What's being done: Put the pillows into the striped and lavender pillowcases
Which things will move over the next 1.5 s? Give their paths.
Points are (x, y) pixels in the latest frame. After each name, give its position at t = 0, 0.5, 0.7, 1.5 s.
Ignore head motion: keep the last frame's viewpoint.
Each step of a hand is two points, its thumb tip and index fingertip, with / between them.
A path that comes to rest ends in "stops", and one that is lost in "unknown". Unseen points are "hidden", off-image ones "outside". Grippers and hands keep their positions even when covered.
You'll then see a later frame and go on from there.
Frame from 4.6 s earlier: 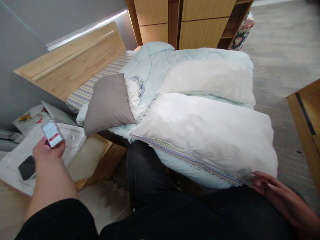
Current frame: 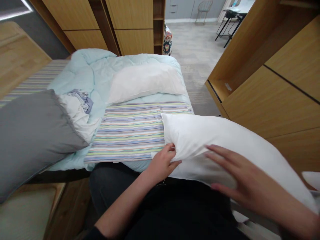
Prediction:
long white pillow: (235, 152) (249, 158) (242, 153) (237, 150)
left hand: (182, 162)/(180, 158) (161, 150)/(164, 149) (166, 151)/(169, 148) (154, 150)/(149, 147)

